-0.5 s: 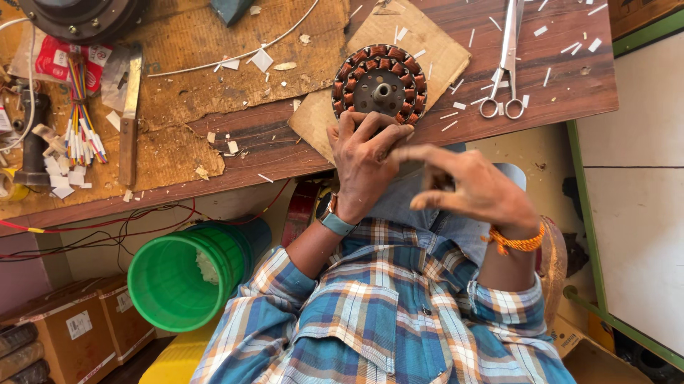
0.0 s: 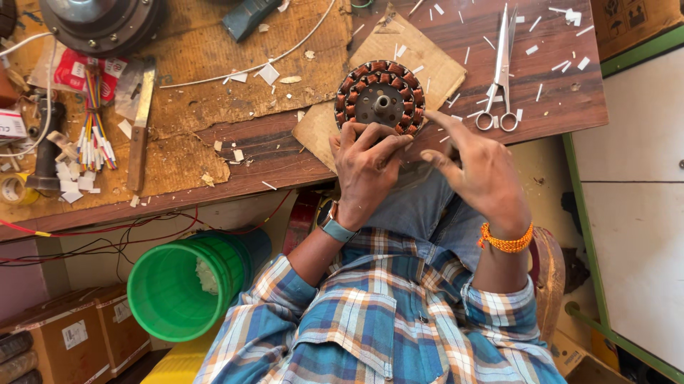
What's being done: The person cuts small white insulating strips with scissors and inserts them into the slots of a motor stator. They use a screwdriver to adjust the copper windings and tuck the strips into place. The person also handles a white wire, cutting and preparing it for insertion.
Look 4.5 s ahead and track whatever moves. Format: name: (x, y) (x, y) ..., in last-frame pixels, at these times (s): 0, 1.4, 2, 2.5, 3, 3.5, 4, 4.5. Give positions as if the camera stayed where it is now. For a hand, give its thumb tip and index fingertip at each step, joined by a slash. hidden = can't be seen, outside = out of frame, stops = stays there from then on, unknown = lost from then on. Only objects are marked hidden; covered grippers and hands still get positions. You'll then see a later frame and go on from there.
long white insulating strip: (295, 48) (295, 48) (295, 48) outside (528, 298) (479, 250) (499, 241) (495, 182)
left hand: (402, 151)/(410, 141) (406, 150)/(414, 138) (288, 42)/(281, 28) (440, 195)/(488, 188) (463, 316)/(485, 300) (504, 215)/(490, 234) (494, 209)/(500, 183) (502, 208)/(507, 146)
right hand: (422, 157)/(433, 116) (626, 189)/(608, 194) (654, 232)/(635, 247) (565, 193)/(526, 175) unknown

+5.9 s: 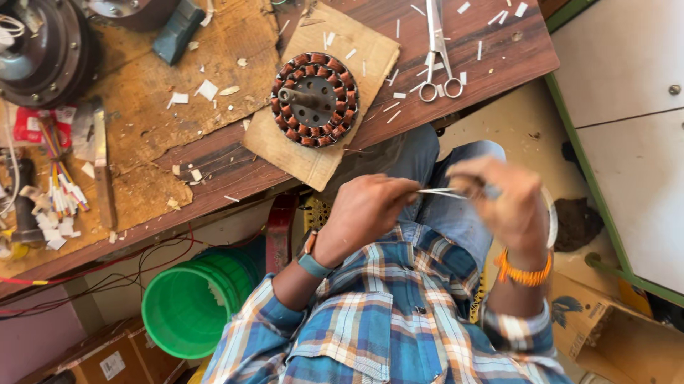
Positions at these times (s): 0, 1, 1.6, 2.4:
long white insulating strip: (454, 193) (462, 115) (504, 186) (457, 194)
steel scissors: (437, 48) hidden (435, 236) (446, 258)
left hand: (407, 199)/(416, 188) (400, 177)/(407, 172) (417, 206)/(420, 208) (426, 226)/(431, 225)
right hand: (454, 170)/(458, 166) (611, 198)/(646, 155) (438, 276)/(431, 242) (473, 307)/(449, 291)

